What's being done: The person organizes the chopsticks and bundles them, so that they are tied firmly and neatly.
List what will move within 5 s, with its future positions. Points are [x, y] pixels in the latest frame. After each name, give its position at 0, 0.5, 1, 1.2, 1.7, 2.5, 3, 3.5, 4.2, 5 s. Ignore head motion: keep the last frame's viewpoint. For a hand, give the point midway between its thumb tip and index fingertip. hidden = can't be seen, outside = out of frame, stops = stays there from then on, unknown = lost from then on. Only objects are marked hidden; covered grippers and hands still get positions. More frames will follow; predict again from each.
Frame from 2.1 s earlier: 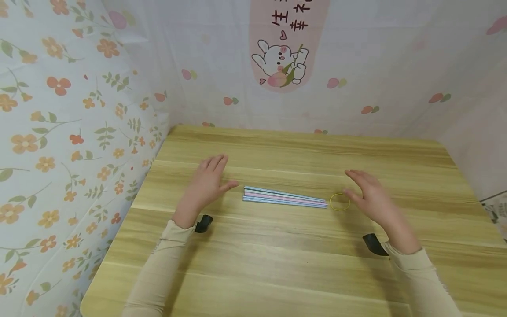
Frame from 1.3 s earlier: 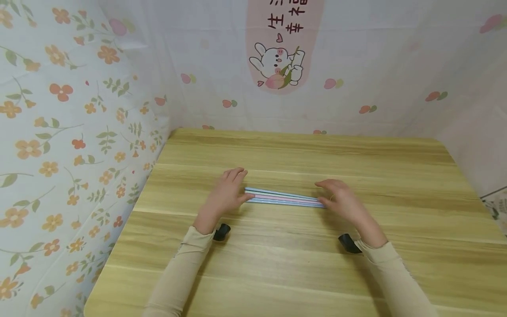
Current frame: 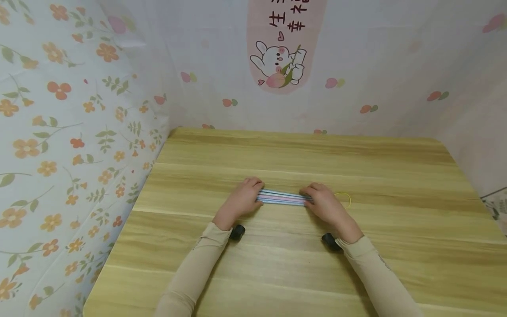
right hand: [305, 198] [306, 201] [306, 203] [306, 203] [307, 203] [307, 204] [308, 204] [308, 206] [306, 205] [313, 188]

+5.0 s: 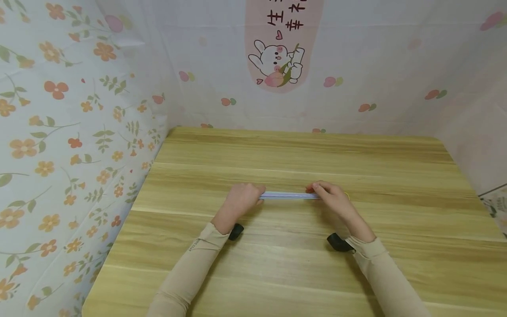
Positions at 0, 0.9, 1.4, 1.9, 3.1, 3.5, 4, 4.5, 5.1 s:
left hand: [263, 199] [260, 196] [260, 195] [259, 194] [261, 190] stops
right hand: [312, 187] [308, 188] [310, 184] [313, 182] [316, 174] stops

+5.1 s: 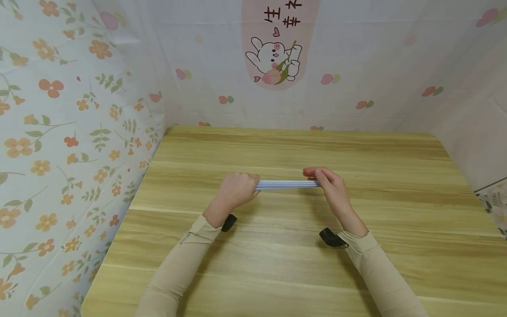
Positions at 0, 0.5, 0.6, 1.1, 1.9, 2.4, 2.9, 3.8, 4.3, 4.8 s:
yellow rubber band: [339, 196] [339, 196] [339, 196] [339, 196] [338, 197] [337, 196] [337, 193] [326, 177] [318, 180] [307, 179]
right hand: [314, 171] [318, 170] [320, 170] [343, 184] [341, 207] [339, 201] [337, 196] [335, 173] [321, 178] [311, 186]

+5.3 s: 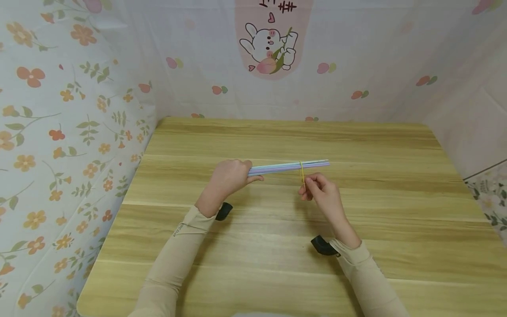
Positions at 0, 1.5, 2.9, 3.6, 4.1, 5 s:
yellow rubber band: [303, 174] [317, 171] [305, 170] [305, 170] [301, 172] [309, 164]
right hand: [307, 181] [328, 166] [302, 172] [310, 177] [299, 187] [321, 162]

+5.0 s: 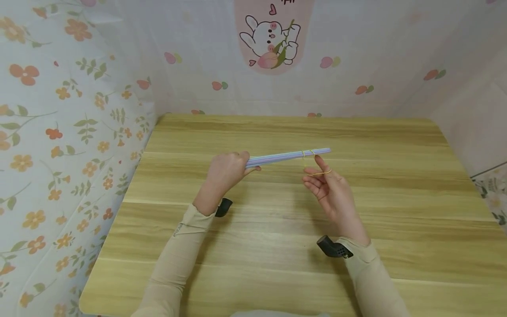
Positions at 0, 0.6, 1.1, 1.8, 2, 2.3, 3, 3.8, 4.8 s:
bundle of pastel chopsticks: [279, 157] [283, 164] [283, 166] stops
right hand: [323, 161] [331, 158] [324, 163] [316, 165] [318, 164] [321, 170] [314, 172] [307, 170] [306, 169]

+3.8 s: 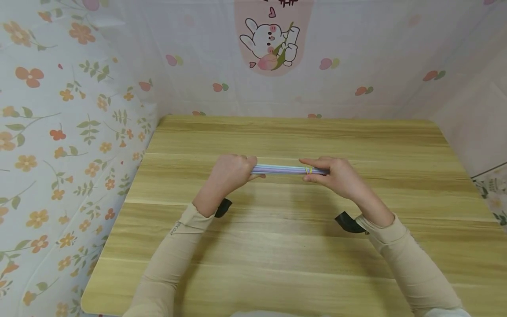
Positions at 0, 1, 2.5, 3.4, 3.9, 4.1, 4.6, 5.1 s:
yellow rubber band: [309, 171] [308, 168] [308, 172] [302, 172] [302, 170] [301, 172] [300, 172] [296, 170]
right hand: [307, 170] [306, 170] [308, 176] [292, 172] [304, 174] [306, 176] [302, 177] [292, 172]

